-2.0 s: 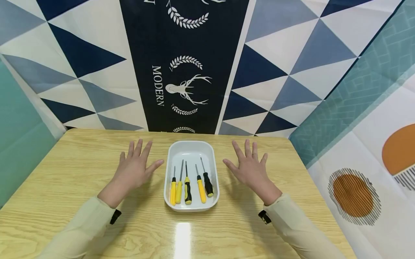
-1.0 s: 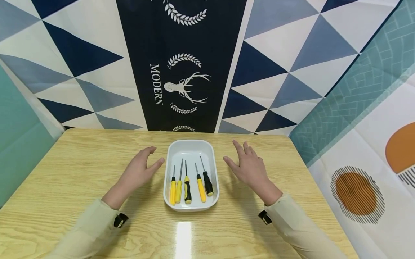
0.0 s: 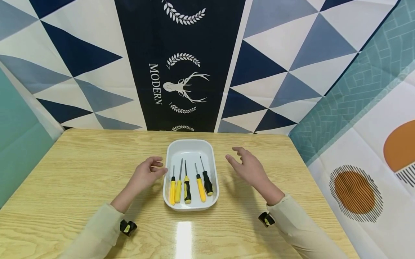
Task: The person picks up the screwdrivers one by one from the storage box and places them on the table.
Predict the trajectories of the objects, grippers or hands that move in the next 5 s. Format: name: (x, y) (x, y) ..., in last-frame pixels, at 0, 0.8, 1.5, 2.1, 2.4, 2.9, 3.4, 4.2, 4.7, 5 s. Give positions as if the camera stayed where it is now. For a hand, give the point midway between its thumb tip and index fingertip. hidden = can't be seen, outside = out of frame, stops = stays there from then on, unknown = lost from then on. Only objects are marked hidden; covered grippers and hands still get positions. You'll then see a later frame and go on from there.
right hand: (237, 152) (234, 155) (231, 159) (227, 161) (226, 162) (223, 164) (219, 165) (211, 171) (205, 173) (203, 175)

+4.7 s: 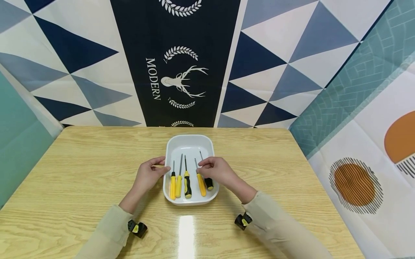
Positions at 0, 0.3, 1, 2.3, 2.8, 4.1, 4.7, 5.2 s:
right hand: (204, 168) (203, 170) (199, 172) (194, 177) (193, 180) (193, 181) stops

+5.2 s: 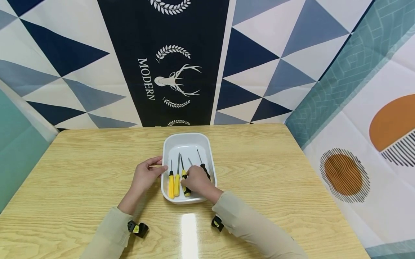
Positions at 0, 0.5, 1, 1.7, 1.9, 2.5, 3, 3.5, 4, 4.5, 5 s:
black and yellow screwdriver: (185, 178) (185, 177) (184, 174) (184, 172) (185, 170) (186, 167) (188, 165) (191, 164) (195, 162) (199, 160) (204, 157)
right hand: (190, 183) (191, 178) (190, 179) (190, 175) (191, 174) (192, 170) (194, 169) (196, 168) (201, 165) (205, 162) (211, 159)

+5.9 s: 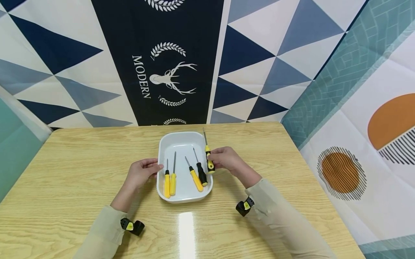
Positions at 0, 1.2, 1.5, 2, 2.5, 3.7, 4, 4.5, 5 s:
black and yellow screwdriver: (208, 154) (223, 156) (224, 159) (226, 160) (227, 162) stops
right hand: (215, 157) (230, 159) (231, 161) (233, 162) (233, 164) stops

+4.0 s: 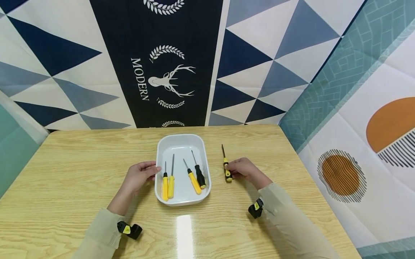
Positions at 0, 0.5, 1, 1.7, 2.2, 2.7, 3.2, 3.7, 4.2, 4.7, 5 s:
right hand: (232, 167) (231, 167) (231, 168) (231, 169) (231, 169) (232, 168) (234, 165) (234, 160) (233, 158) (229, 157) (226, 158)

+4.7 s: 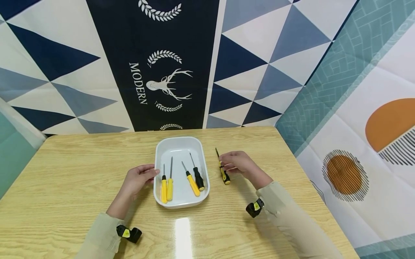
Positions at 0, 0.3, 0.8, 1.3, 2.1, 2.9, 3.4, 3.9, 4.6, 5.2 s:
right hand: (227, 158) (224, 159) (218, 160) (213, 161) (211, 161) (208, 164) (204, 166) (201, 168) (194, 171) (189, 172)

